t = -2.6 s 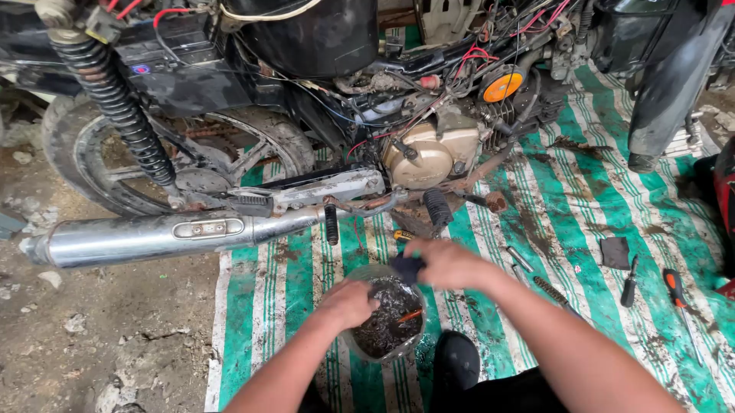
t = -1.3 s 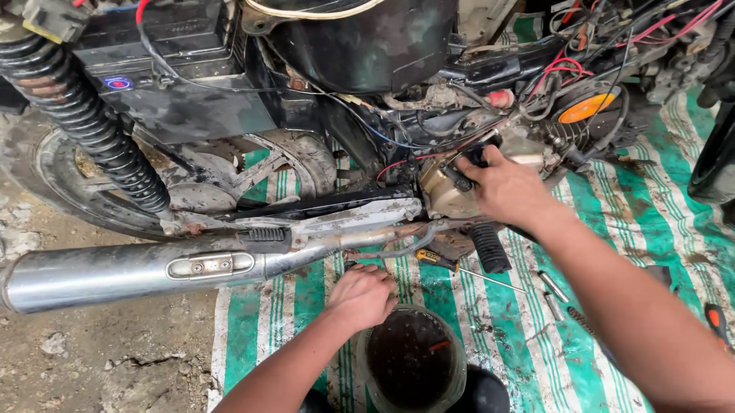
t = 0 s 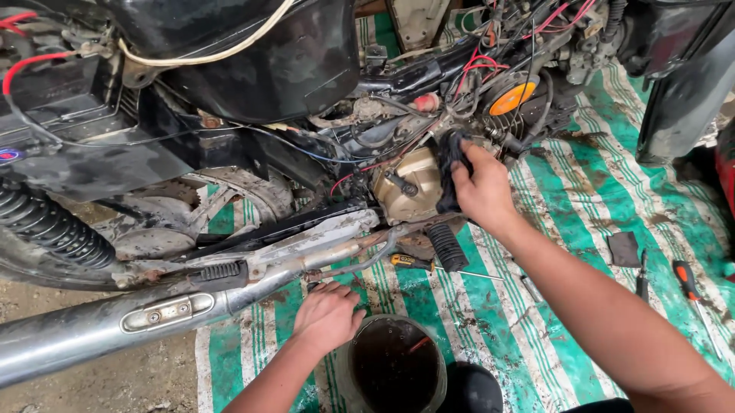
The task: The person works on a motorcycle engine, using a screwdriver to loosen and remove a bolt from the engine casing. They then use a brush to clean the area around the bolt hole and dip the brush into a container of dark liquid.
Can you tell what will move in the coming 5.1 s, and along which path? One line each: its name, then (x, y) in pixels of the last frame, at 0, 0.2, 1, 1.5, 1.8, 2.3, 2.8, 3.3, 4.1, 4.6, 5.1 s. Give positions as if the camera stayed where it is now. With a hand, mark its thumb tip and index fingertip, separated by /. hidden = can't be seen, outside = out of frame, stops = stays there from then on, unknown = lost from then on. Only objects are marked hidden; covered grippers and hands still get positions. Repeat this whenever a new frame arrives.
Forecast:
dark cloth rag: (451, 164) (417, 151) (422, 132) (423, 165) (435, 266) (394, 372) (380, 371) (374, 332) (366, 343) (356, 322) (357, 333)
translucent plastic container: (393, 366) (393, 366) (393, 366) (393, 366) (393, 366) (381, 378) (378, 356) (378, 356) (378, 356) (384, 350) (378, 343)
left hand: (359, 311)/(347, 307) (358, 312)/(348, 307) (356, 309)/(349, 306) (359, 313)/(351, 304) (365, 309)/(358, 301) outside/(343, 411) (355, 391)/(354, 380) (378, 368)/(369, 341) (361, 351)/(351, 328) (352, 336)/(347, 313) (351, 346)/(348, 322)
right hand: (460, 168)/(461, 144) (411, 171)/(421, 127) (427, 156)/(432, 118) (436, 183)/(414, 152) (451, 307)/(448, 283) (380, 339)/(384, 339) (368, 350)/(362, 348) (377, 335)/(370, 324) (369, 341)/(373, 341) (367, 334)/(372, 331) (379, 338)/(386, 333)

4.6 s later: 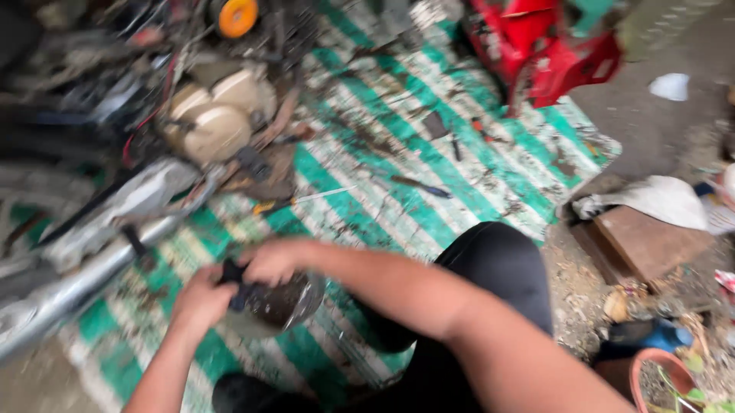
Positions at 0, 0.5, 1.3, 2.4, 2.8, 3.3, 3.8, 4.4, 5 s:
dark cloth rag: (233, 281) (132, 305) (124, 372) (229, 344) (212, 370) (200, 308) (205, 324) outside outside
translucent plastic container: (273, 293) (296, 297) (281, 309) (298, 292) (282, 293) (274, 263) (281, 249) (268, 248) (270, 247)
left hand: (232, 294)/(224, 277) (217, 298)/(215, 281) (210, 324)/(228, 307) (265, 321)/(268, 327) (253, 325)/(252, 326) (245, 279)/(244, 282) (240, 292)/(243, 301) (28, 295)/(12, 263) (177, 277)/(178, 289)
right hand: (248, 285)/(253, 281) (293, 293)/(299, 286) (263, 301)/(268, 296) (303, 279)/(306, 275) (292, 264)/(287, 272) (312, 281)/(313, 285) (323, 274)/(321, 267) (315, 272)/(309, 265) (303, 268)/(305, 271)

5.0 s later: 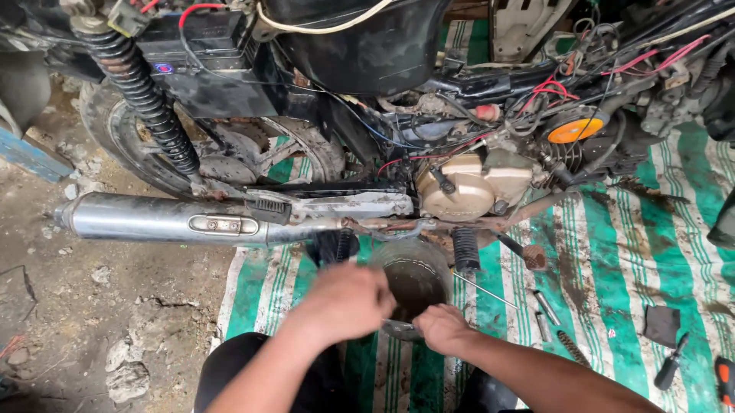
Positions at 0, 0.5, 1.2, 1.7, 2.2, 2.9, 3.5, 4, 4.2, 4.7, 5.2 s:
dark cloth rag: (330, 247) (330, 247) (360, 286) (362, 288) (294, 246) (322, 210) stops
translucent plastic container: (411, 287) (404, 284) (426, 293) (422, 286) (418, 289) (421, 292) (426, 306) (414, 305) (405, 294) (401, 309) (413, 303)
orange-handled brush: hidden hidden hidden hidden hidden hidden hidden (427, 332) (422, 327) (423, 285) (483, 231)
left hand: (371, 290)/(360, 295) (331, 324)/(324, 326) (358, 282)/(356, 281) (351, 293)/(349, 288) (293, 211)/(304, 200) (398, 313)/(381, 306) (388, 355)/(402, 332) (394, 335)/(394, 333) (383, 324)/(384, 323) (385, 305)/(385, 311) (388, 303)/(391, 307)
right hand: (424, 329)/(422, 331) (424, 331)/(426, 330) (461, 338)/(458, 339) (452, 330)/(449, 328) (445, 330)/(439, 324) (436, 333)/(444, 339) (458, 356)/(457, 359) (446, 368)/(440, 352) (432, 334)/(438, 330) (426, 293)/(424, 284) (486, 250)/(472, 230)

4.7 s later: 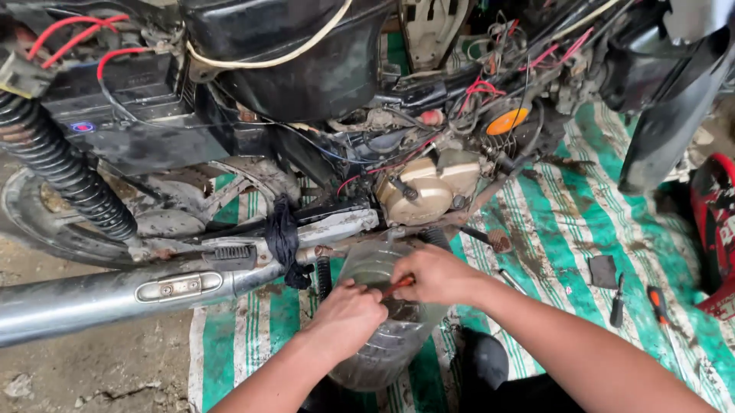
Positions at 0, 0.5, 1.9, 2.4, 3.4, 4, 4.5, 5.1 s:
translucent plastic container: (385, 312) (394, 304) (401, 299) (382, 300) (382, 304) (378, 305) (379, 309) (376, 301)
orange-handled brush: (400, 285) (444, 224) (414, 148) (379, 163) (409, 152) (409, 152) (419, 148) (433, 146)
left hand: (369, 313)/(370, 318) (371, 310)/(375, 312) (362, 315)/(362, 301) (371, 302)/(360, 306) (366, 310)/(366, 309) (357, 309)/(360, 310) stops
right hand: (404, 292)/(401, 284) (450, 241)/(435, 226) (400, 173)/(399, 164) (376, 185)/(378, 176) (399, 176)/(393, 166) (397, 181)/(395, 169) (411, 170)/(407, 158) (448, 149)/(439, 142)

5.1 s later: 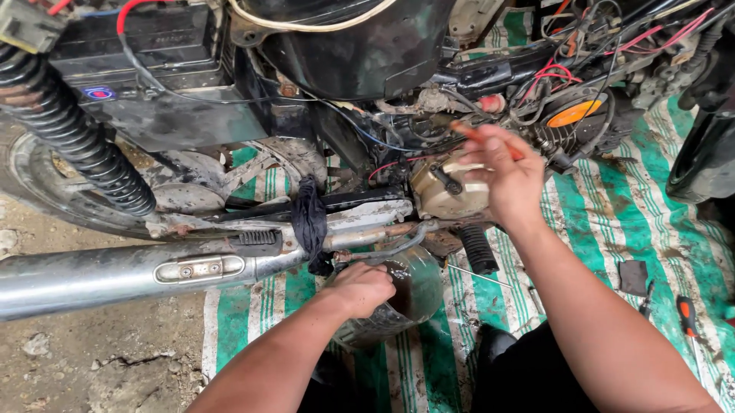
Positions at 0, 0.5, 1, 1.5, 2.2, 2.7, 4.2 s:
orange-handled brush: (473, 134) (460, 134) (398, 138) (405, 138) (389, 141) (423, 140) (477, 128)
right hand: (491, 139)/(480, 129) (466, 152)/(457, 140) (415, 172)/(406, 153) (427, 165)/(419, 146) (422, 172)/(408, 157) (438, 169)/(427, 155) (480, 155)/(477, 142)

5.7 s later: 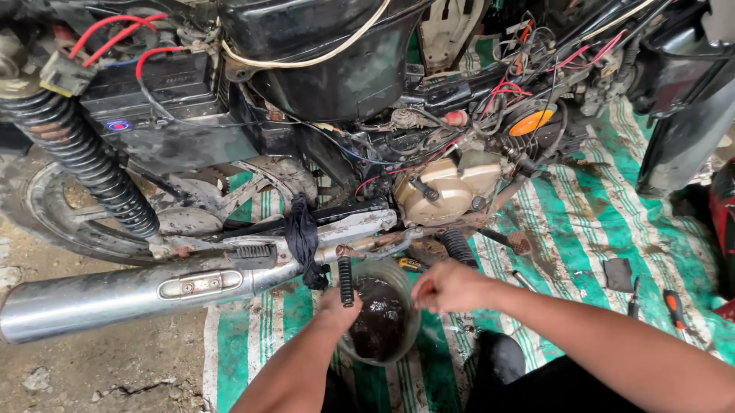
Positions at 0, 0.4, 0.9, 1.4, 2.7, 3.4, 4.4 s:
orange-handled brush: (415, 306) (407, 281) (462, 112) (451, 125) (441, 129) (424, 138) (383, 154)
left hand: (354, 296)/(350, 307) (349, 337)/(348, 322) (409, 381)/(403, 356) (424, 376)/(419, 341) (423, 378)/(417, 347) (419, 377)/(415, 346) (417, 382)/(413, 348)
right hand: (420, 307)/(412, 308) (419, 282)/(408, 281) (463, 101)/(460, 102) (451, 121)/(447, 120) (446, 140)/(442, 130) (430, 154)/(424, 143) (401, 174)/(395, 159)

